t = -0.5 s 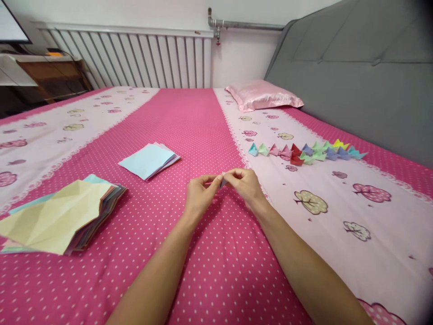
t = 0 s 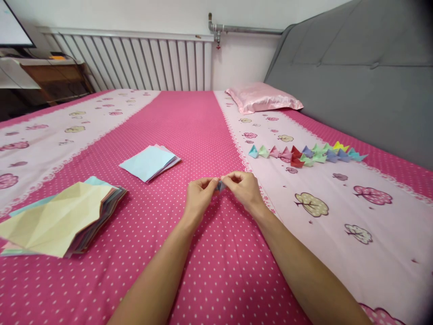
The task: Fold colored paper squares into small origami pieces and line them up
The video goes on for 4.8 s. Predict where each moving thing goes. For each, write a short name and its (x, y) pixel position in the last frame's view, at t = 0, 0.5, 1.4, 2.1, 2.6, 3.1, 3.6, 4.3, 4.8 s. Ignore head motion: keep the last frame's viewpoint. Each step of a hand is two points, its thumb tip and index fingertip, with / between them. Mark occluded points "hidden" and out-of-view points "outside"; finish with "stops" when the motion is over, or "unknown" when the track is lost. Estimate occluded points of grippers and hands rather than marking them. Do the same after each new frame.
small light blue folded paper: (220, 185) (218, 188) (217, 194) stops
left hand: (220, 178)/(223, 184) (213, 181)/(219, 182) (206, 189)/(211, 191) (209, 189)/(212, 195) (212, 196)/(215, 196) (212, 191)/(213, 193) (213, 195)/(216, 194) (211, 194)/(213, 195) (211, 190)/(212, 192)
right hand: (224, 177)/(223, 183) (228, 179)/(224, 182) (228, 188)/(220, 188) (228, 191)/(217, 195) (227, 194)/(215, 196) (226, 192)/(214, 194) (226, 193)/(215, 197) (222, 192)/(219, 195) (219, 193)/(218, 194)

